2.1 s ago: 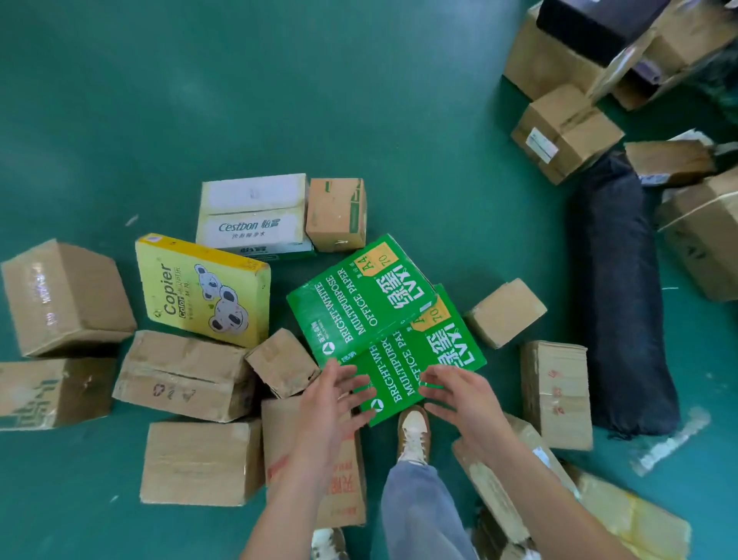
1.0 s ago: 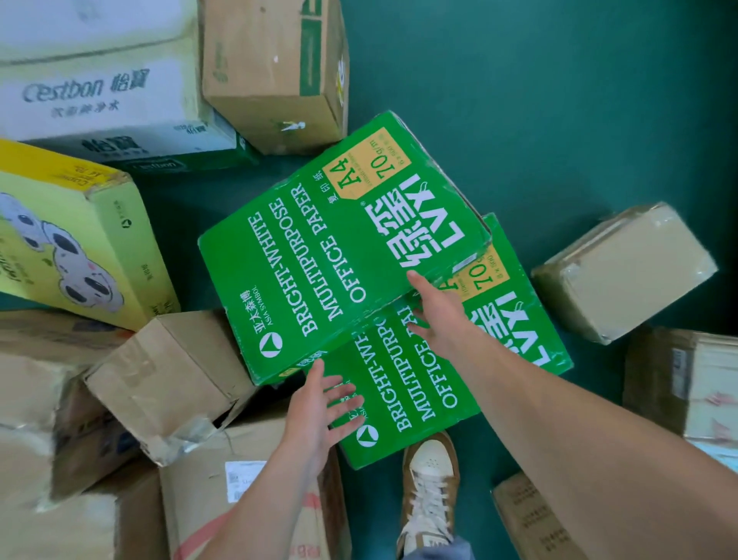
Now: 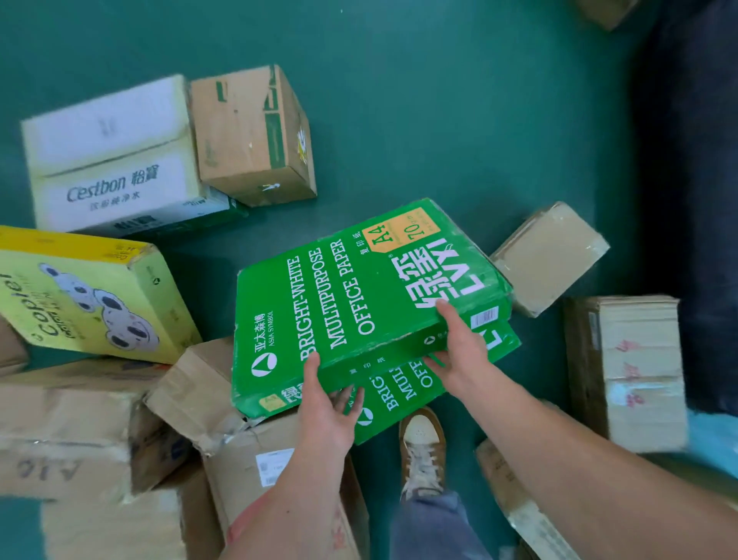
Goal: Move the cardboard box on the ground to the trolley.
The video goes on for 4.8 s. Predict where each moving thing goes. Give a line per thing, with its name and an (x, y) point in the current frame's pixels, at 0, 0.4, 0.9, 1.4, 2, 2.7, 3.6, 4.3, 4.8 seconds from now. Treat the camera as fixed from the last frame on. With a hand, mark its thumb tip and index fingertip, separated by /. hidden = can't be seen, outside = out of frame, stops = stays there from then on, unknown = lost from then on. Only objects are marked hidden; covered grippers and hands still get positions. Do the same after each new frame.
green A4 office paper box: (369, 303) (394, 339) hidden hidden hidden hidden hidden hidden hidden
left hand: (323, 350)/(330, 371) (305, 394)/(317, 405) unknown
right hand: (436, 297)/(449, 326) (511, 399)/(505, 411) unknown

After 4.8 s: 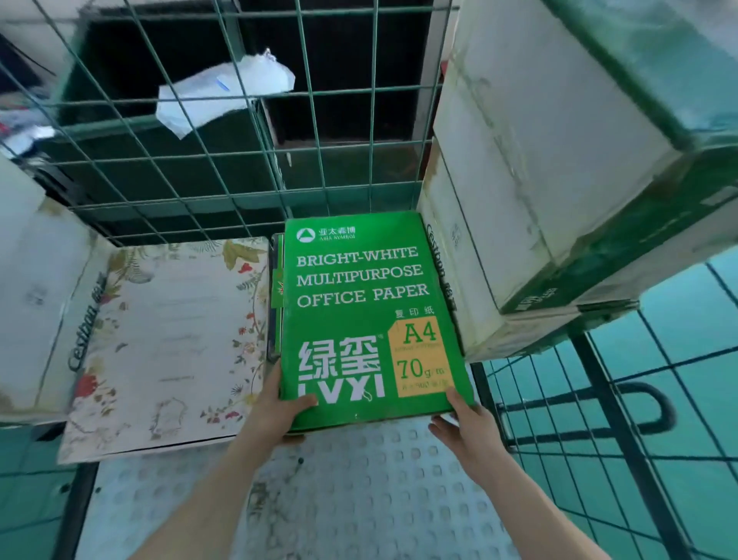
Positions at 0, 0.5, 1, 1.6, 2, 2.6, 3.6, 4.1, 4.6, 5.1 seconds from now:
green A4 office paper box: (367, 318) (364, 304) (363, 303) (362, 296) stops
left hand: (315, 401)/(291, 362) (313, 374)/(283, 351) (307, 370)/(285, 358) outside unknown
right hand: (446, 392)/(447, 395) (445, 382)/(446, 381) (486, 405)/(486, 402) outside unknown

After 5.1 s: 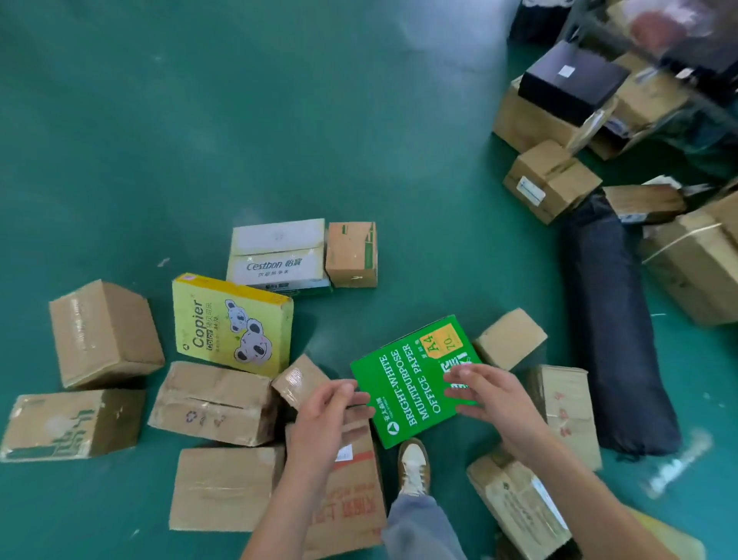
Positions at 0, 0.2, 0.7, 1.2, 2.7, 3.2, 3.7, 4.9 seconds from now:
green A4 office paper box: (417, 379) (417, 379) (417, 379) (423, 374) (496, 507) outside hidden hidden
left hand: (347, 387)/(359, 389) (384, 373)/(391, 377) (396, 397)/(389, 402) (386, 405)/(366, 406) (409, 422)/(378, 434) outside outside unknown
right hand: (462, 372)/(449, 374) (449, 372)/(442, 374) (458, 398)/(458, 398) (481, 388)/(489, 383) outside outside unknown

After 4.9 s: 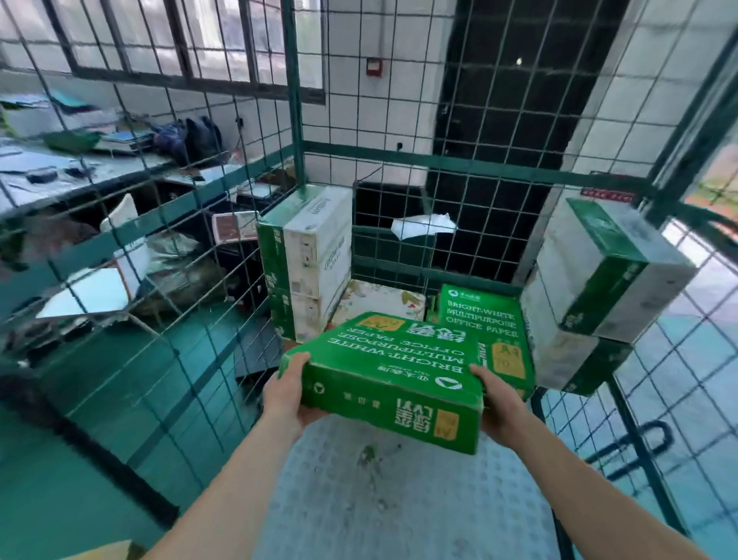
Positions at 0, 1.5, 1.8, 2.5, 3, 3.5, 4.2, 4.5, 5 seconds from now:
green A4 office paper box: (390, 372) (501, 309) (501, 307) (498, 305) (501, 299) (488, 296) hidden hidden hidden
left hand: (314, 352)/(307, 365) (470, 355)/(441, 327) (472, 356)/(443, 323) (468, 359)/(440, 323) (478, 340)/(453, 324) (377, 330)/(379, 329) outside/(26, 545) outside outside
right hand: (459, 369)/(456, 381) (529, 362)/(548, 352) (523, 371)/(539, 351) (525, 367)/(536, 353) (523, 360)/(541, 350) (417, 357)/(418, 351) (124, 537)/(126, 531) outside outside

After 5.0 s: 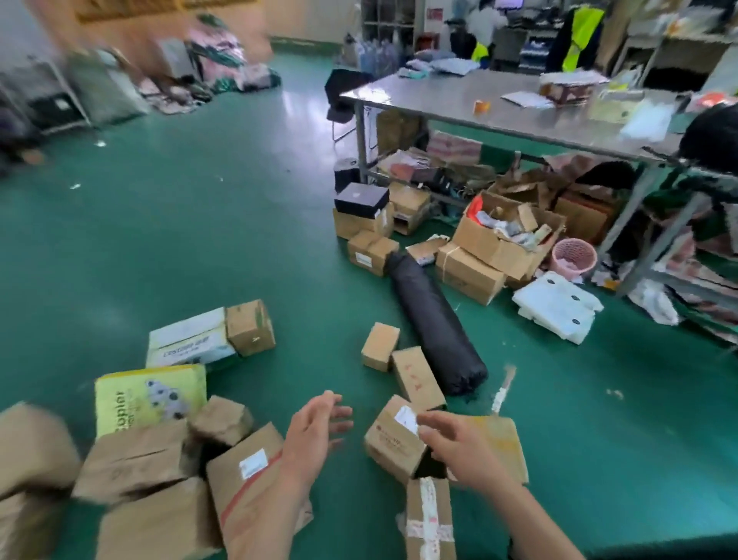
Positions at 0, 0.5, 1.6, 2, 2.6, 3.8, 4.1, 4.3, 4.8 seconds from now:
yellow koala Copier paper box: (150, 398) (150, 398) (150, 398) (150, 398) (150, 398) (145, 393) (149, 399) (137, 398) (81, 356)
left hand: (324, 395)/(342, 403) (179, 431)/(206, 430) (65, 349)/(88, 346) (93, 299)/(112, 299) (42, 337)/(72, 334) (138, 387)/(158, 380) (138, 399)/(156, 392) (132, 398)/(150, 391) (57, 406)/(79, 398)
right hand: (416, 431)/(412, 418) (293, 423)/(288, 416) (174, 317)/(170, 318) (183, 273)/(176, 277) (160, 296)/(153, 300) (178, 366)/(184, 358) (187, 376)/(194, 366) (173, 377)/(178, 366) (118, 341)/(126, 329)

